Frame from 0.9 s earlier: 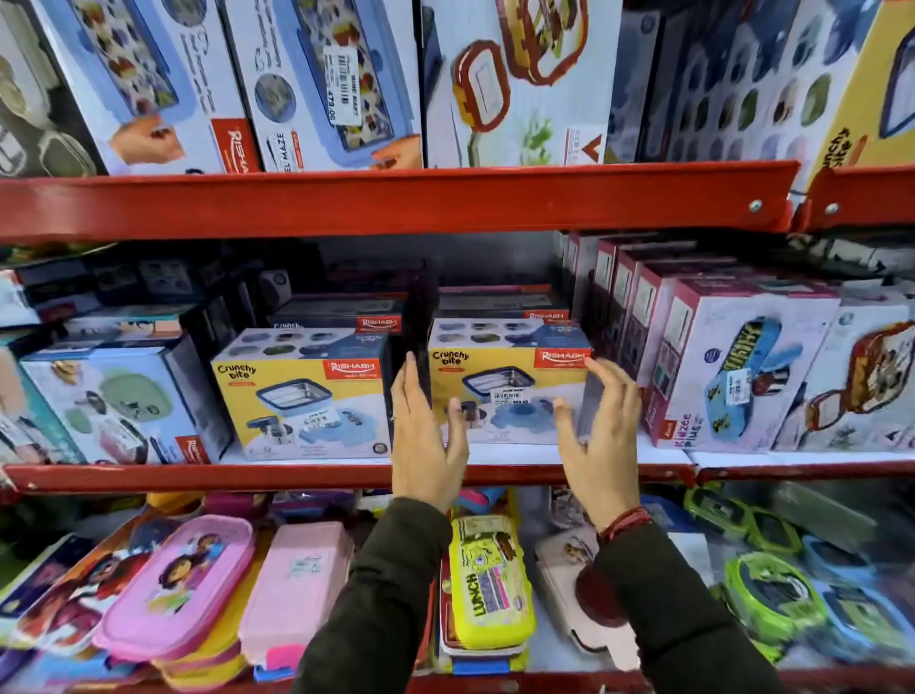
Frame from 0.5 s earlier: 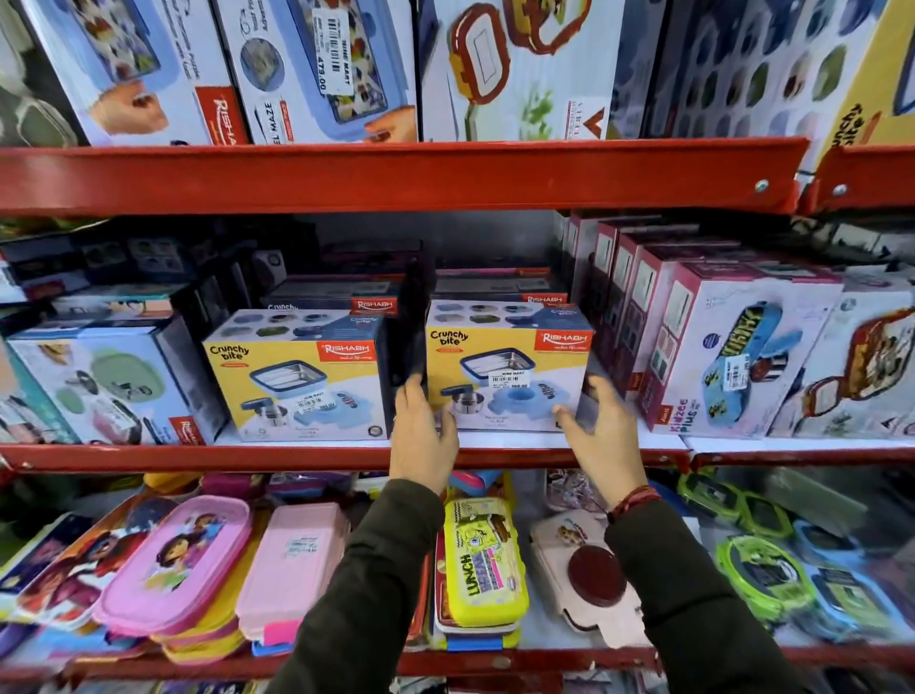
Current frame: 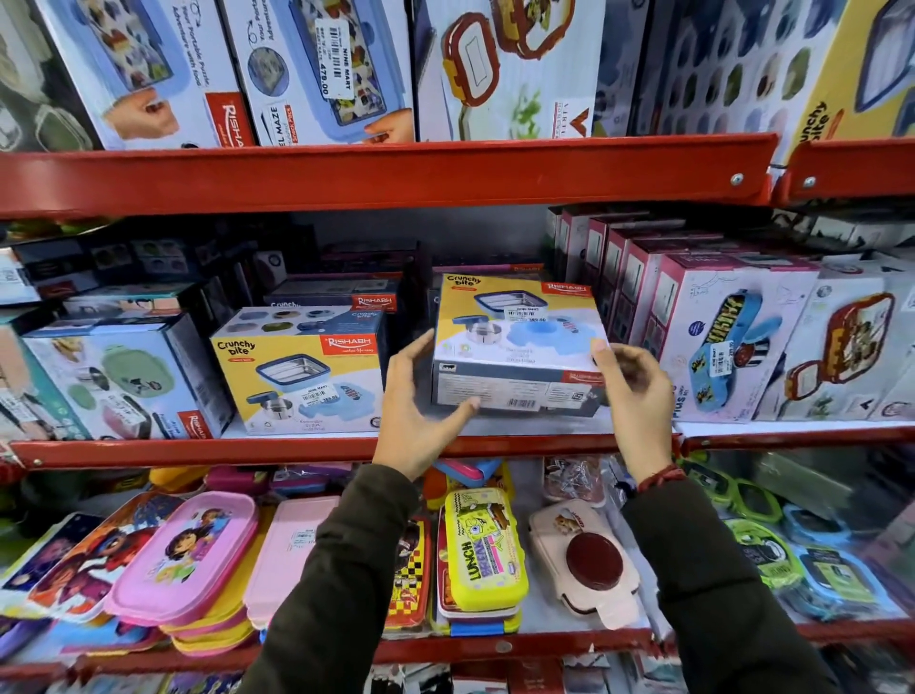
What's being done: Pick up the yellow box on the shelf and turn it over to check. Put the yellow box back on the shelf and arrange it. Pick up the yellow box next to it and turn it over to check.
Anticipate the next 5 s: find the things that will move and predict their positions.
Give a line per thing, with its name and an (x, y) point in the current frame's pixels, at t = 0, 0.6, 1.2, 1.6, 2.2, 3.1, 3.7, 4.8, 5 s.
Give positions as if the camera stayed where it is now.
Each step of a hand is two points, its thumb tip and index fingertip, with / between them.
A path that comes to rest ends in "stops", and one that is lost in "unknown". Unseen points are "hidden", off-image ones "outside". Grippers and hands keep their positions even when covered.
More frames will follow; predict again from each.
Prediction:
left hand: (477, 399)/(435, 340) (457, 362)/(440, 316) (440, 391)/(420, 331) (433, 385)/(389, 346) (259, 394)/(200, 378) (234, 405)/(208, 378) (236, 385)/(223, 343) (199, 384)/(213, 351) (199, 385)/(210, 352)
right hand: (598, 348)/(597, 353) (618, 349)/(607, 337) (557, 372)/(577, 342) (543, 387)/(563, 356) (380, 404)/(396, 377) (398, 366)/(393, 355) (377, 379)/(396, 345) (383, 402)/(382, 365) (385, 402)/(383, 364)

